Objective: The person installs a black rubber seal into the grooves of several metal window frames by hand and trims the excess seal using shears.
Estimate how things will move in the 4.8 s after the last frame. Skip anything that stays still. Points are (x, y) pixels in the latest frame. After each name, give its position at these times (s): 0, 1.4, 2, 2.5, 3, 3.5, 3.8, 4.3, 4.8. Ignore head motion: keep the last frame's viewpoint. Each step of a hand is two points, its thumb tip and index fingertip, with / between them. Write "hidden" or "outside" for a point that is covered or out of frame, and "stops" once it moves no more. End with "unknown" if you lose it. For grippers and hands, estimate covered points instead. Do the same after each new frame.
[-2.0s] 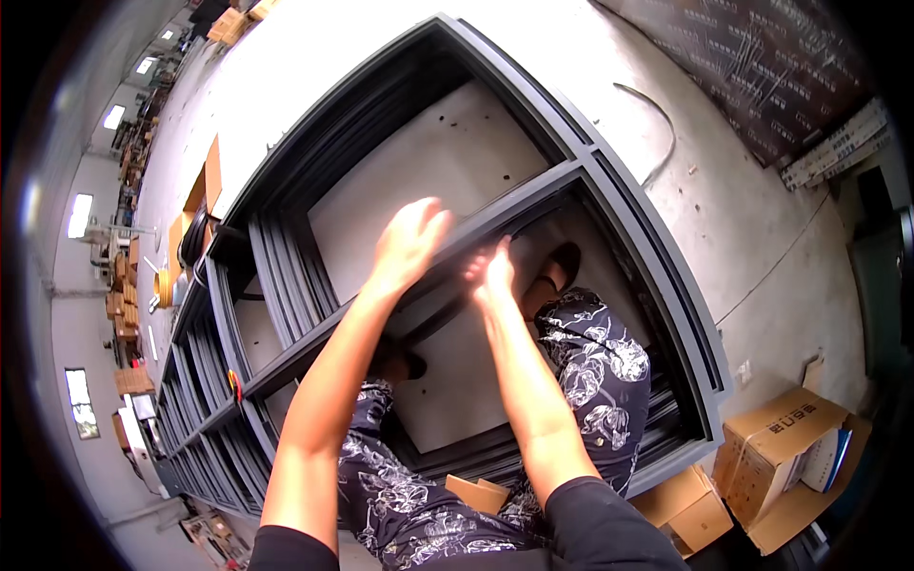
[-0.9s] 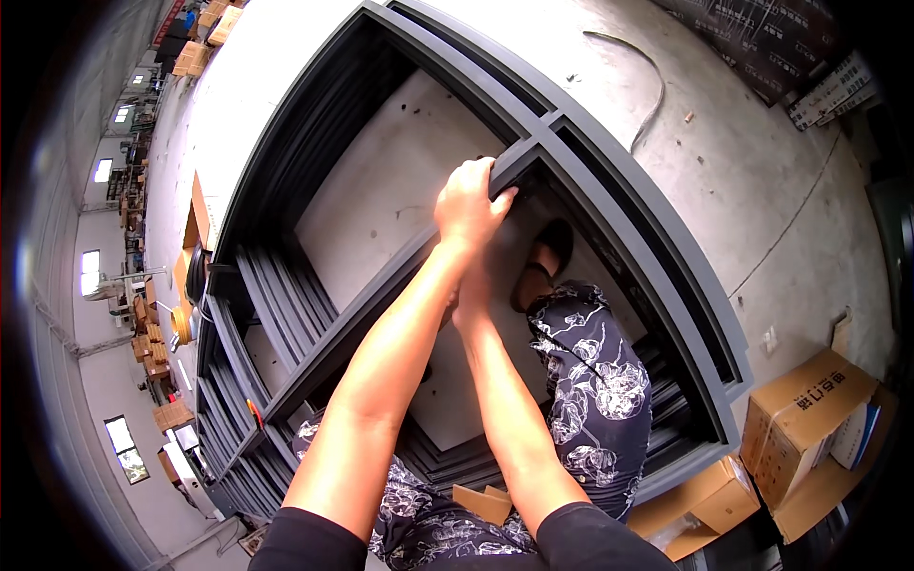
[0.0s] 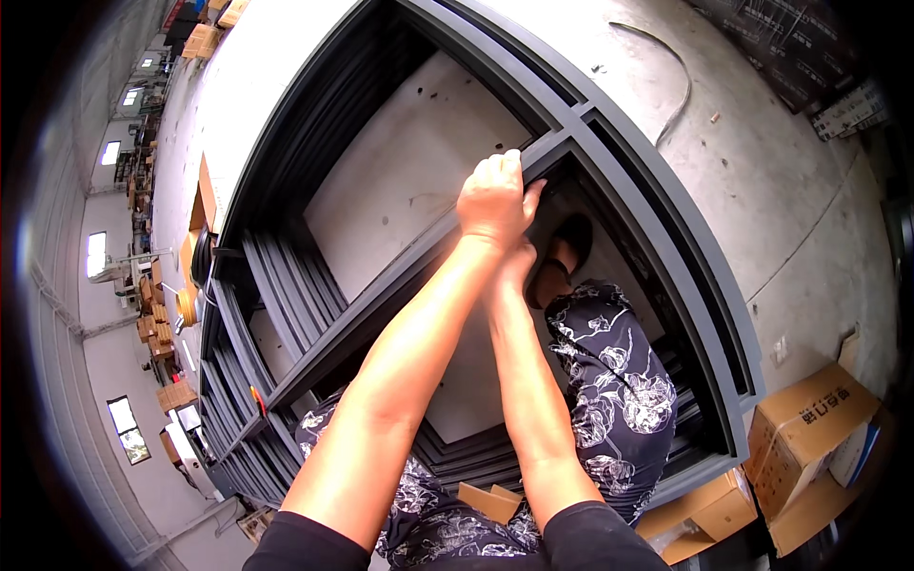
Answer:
long black rubber seal strip: hidden hidden hidden hidden hidden (459, 284) (452, 314) (440, 314) (437, 311)
left hand: (538, 186)/(511, 154) (539, 172)/(509, 156) (540, 175)/(510, 156) (550, 174)/(515, 161) (558, 171)/(524, 158) (441, 315)/(430, 296) (485, 285)/(484, 270) (473, 265)/(467, 260) (472, 260)/(467, 253)
right hand: (515, 224)/(498, 209) (586, 187)/(565, 166) (566, 208)/(558, 197) (505, 241)/(490, 232) (501, 243)/(487, 236) (519, 210)/(492, 230) (540, 209)/(534, 216) (566, 187)/(535, 137) (540, 190)/(522, 153)

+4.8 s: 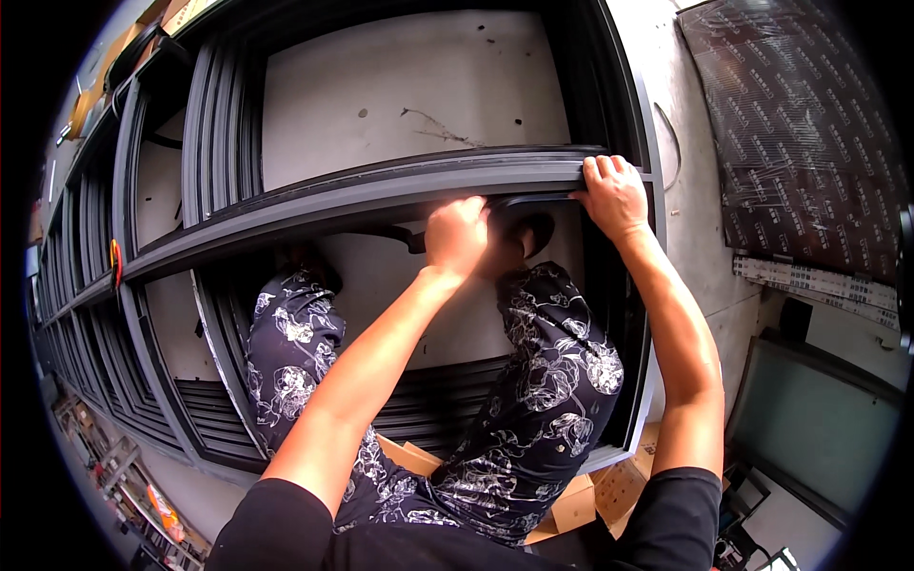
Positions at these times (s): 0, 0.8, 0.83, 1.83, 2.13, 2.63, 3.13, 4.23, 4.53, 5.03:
long black rubber seal strip: (416, 241) (398, 277) (388, 285) (321, 236) (332, 235) (338, 236) (331, 232) (262, 244) stops
left hand: (487, 213)/(481, 204) (453, 273)/(440, 276) (434, 288)/(422, 291) (339, 228)/(335, 226) (349, 226)/(347, 224) (355, 227)/(353, 226) (348, 232)/(340, 232) (261, 247)/(249, 255) (268, 245)/(259, 252) (260, 252)/(246, 259)
right hand: (575, 195)/(588, 163) (546, 199)/(556, 164) (548, 198)/(558, 165) (517, 194)/(521, 164) (476, 195)/(483, 169) (418, 201)/(418, 177) (561, 192)/(567, 156) (342, 222)/(331, 186) (318, 223)/(310, 195) (329, 229)/(314, 192)

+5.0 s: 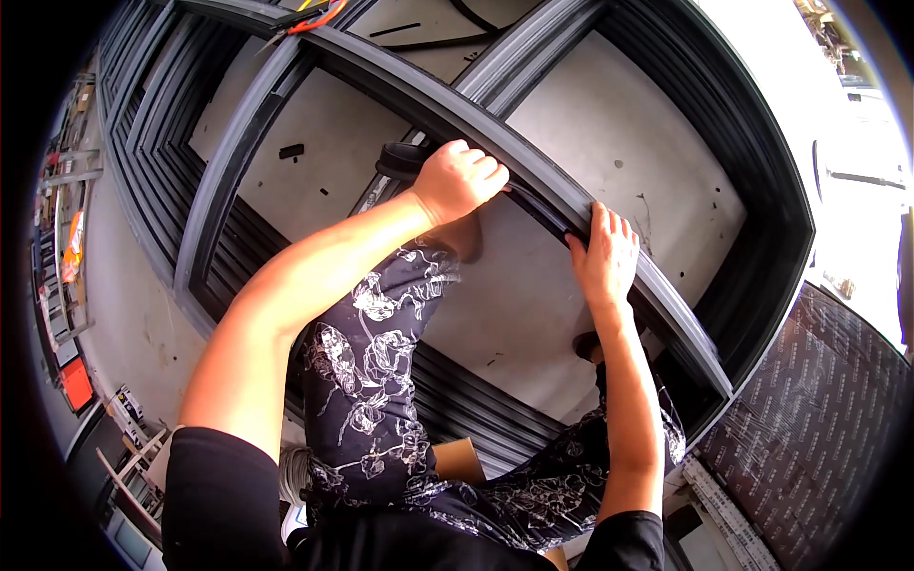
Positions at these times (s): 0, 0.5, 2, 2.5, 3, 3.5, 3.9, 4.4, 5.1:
long black rubber seal strip: (510, 190) (509, 188) (501, 186) (446, 191) (459, 146) (444, 155) (462, 147) stops
left hand: (503, 188)/(488, 180) (504, 184)/(487, 179) (471, 197)/(444, 177) (397, 207)/(388, 197) (416, 132)/(411, 128) (397, 152)/(400, 134) (415, 139)/(412, 130) (420, 133)/(413, 127) (413, 127)/(402, 122)
right hand: (570, 237)/(596, 208) (569, 230)/(595, 208) (636, 304)/(661, 279) (540, 204)/(557, 165) (513, 183)/(537, 156) (496, 183)/(515, 129) (508, 180)/(520, 133) (505, 176)/(520, 139) (490, 166)/(507, 143)

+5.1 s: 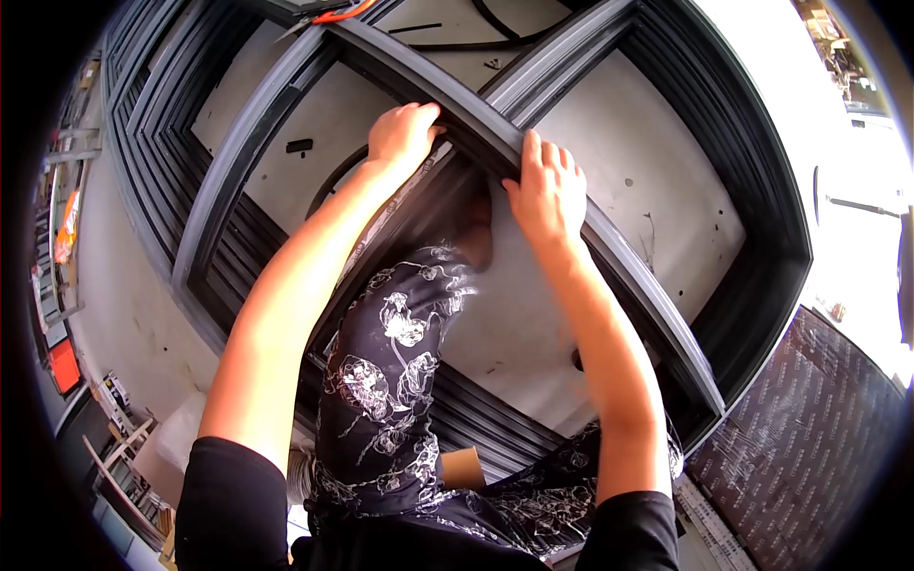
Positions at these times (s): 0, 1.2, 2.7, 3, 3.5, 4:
long black rubber seal strip: (486, 157) (514, 182) (508, 174) (508, 171) (513, 182) (542, 203)
left hand: (439, 128)/(428, 121) (432, 126)/(427, 123) (444, 129)/(436, 122) (444, 128)/(436, 121) (438, 128)/(431, 120) (416, 132)/(424, 109)
right hand: (518, 177)/(539, 156) (592, 248)/(612, 220) (571, 233)/(595, 189) (552, 213)/(582, 172) (539, 203)/(568, 168) (569, 217)/(576, 178)

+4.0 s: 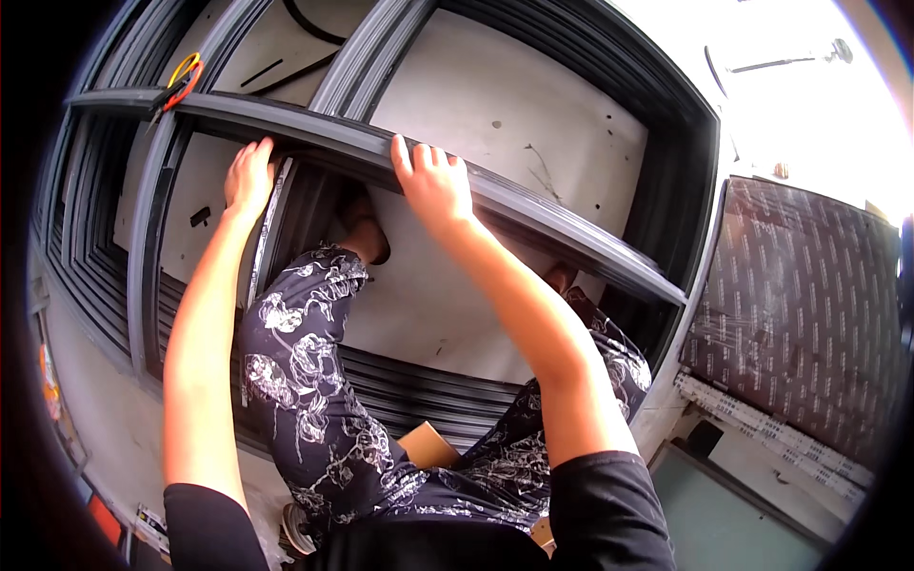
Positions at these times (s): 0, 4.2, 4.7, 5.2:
long black rubber seal strip: (386, 177) (301, 127) stops
right hand: (411, 177)/(398, 140) (383, 181)/(392, 140) (371, 154)/(380, 115) (363, 144)/(390, 114)

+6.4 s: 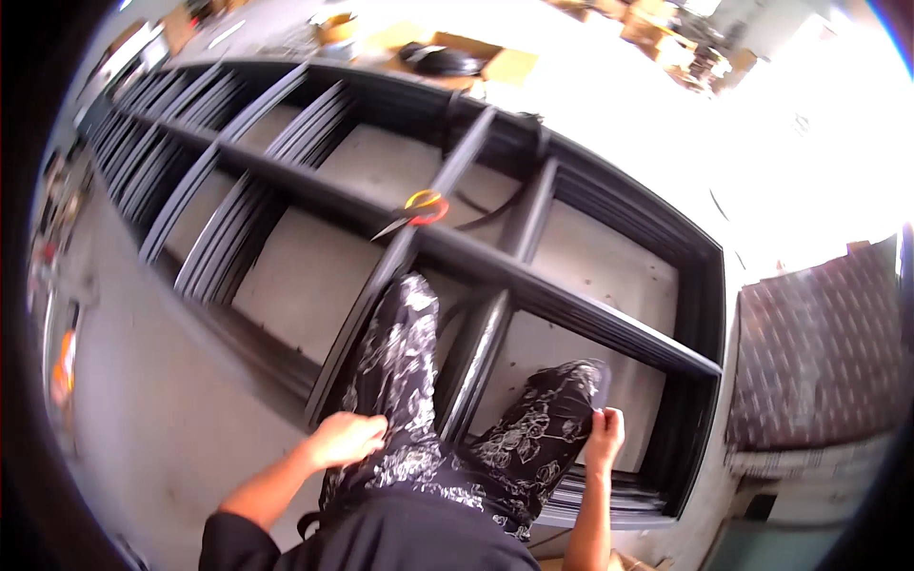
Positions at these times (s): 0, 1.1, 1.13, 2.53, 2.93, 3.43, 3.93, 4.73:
long black rubber seal strip: hidden (499, 286) (497, 282) (485, 278) (485, 278) (487, 276) (495, 280) (470, 278)
short black rubber seal offcut: (416, 211) (416, 211) (416, 211) (416, 211) (416, 211) (416, 211) (416, 211) (377, 201)
left hand: (383, 447)/(376, 438) (441, 289)/(433, 291) (449, 296)/(441, 298) (421, 250)/(418, 267) (403, 254)/(412, 262) (405, 252)/(414, 254) (412, 255)/(427, 260) (421, 248)/(437, 256)
right hand: (597, 414)/(598, 418) (487, 307)/(485, 302) (488, 303)/(485, 298) (483, 280)/(488, 283) (484, 279)/(489, 282) (485, 278)/(490, 281) (436, 211)/(433, 208) (385, 212)/(391, 202)

